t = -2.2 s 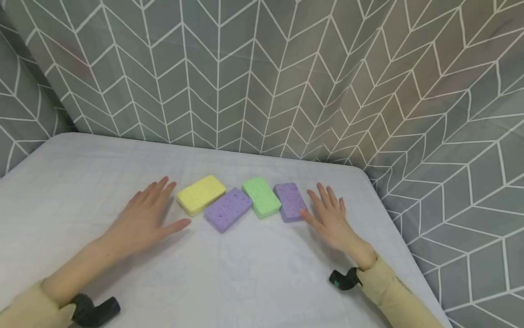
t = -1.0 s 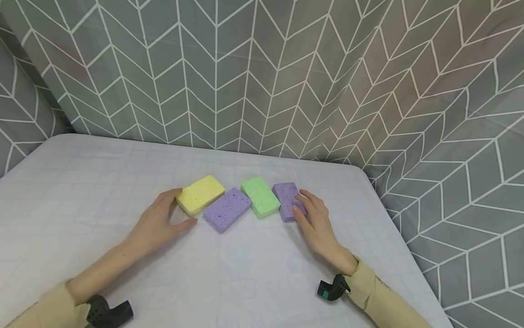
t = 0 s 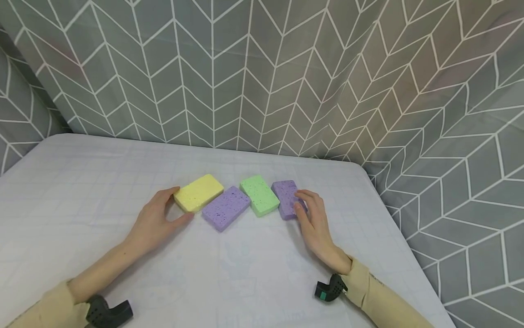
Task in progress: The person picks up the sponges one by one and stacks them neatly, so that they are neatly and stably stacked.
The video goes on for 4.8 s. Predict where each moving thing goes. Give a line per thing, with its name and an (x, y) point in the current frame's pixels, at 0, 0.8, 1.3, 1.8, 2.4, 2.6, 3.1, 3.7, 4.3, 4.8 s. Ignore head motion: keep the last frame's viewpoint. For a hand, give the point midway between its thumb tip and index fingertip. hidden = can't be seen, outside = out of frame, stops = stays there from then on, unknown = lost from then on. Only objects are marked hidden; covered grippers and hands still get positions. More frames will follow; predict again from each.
right hand: (295, 201) (291, 202) (282, 203) (279, 204) (280, 205) (279, 205) (279, 205) (278, 206) (276, 206) (274, 207)

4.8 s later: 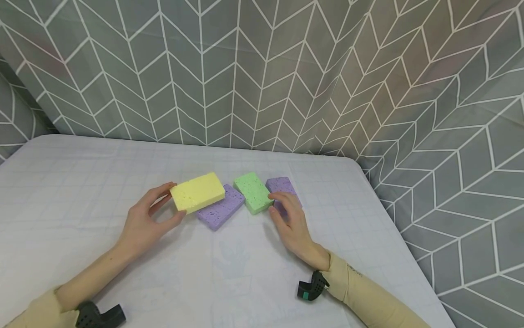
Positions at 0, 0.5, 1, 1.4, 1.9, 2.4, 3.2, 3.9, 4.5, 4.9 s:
yellow sponge: (197, 192) (198, 193) (200, 195) (201, 196) (204, 198) (207, 201) (212, 206) (216, 210) (219, 213) (223, 217)
left hand: (174, 201) (175, 200) (176, 202) (177, 203) (179, 204) (182, 207) (186, 211) (190, 214) (194, 217) (199, 221)
right hand: (268, 204) (268, 205) (268, 205) (267, 206) (266, 206) (265, 206) (261, 208) (256, 214) (252, 219) (251, 222)

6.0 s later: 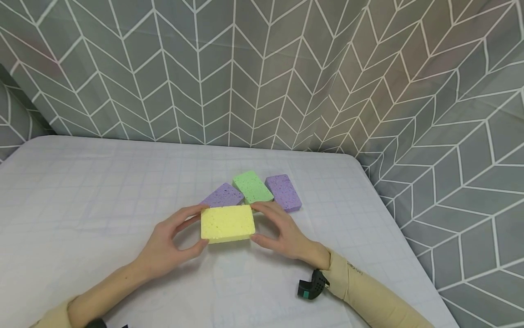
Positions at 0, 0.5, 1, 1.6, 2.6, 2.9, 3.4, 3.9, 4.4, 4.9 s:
yellow sponge: (228, 223) (229, 227) (231, 230) (231, 232) (231, 239) stops
left hand: (202, 228) (204, 230) (206, 232) (206, 233) (208, 241) stops
right hand: (249, 224) (248, 228) (248, 231) (248, 235) (248, 240) stops

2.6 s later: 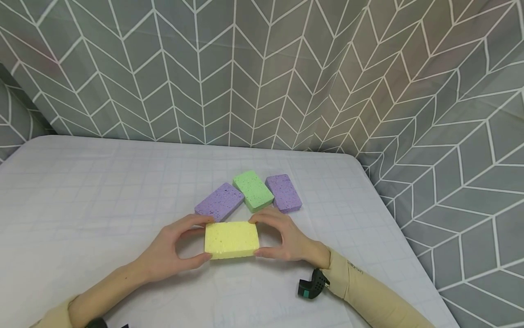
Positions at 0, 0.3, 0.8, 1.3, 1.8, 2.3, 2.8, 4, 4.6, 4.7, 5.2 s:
right hand: (248, 240) (248, 240) (248, 240) (248, 240) (247, 240) (247, 241) (247, 241) (254, 218) (266, 205) (266, 205) (271, 203)

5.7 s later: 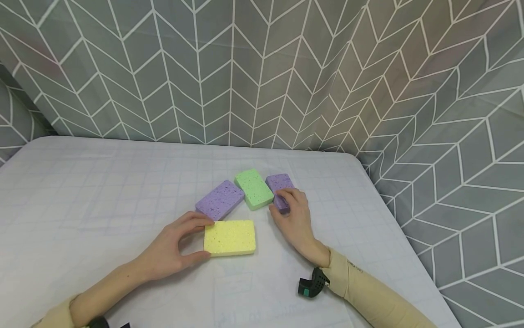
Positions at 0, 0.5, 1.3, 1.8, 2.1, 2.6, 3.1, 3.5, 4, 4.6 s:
right hand: (272, 201) (273, 200) (277, 198) (281, 196) stops

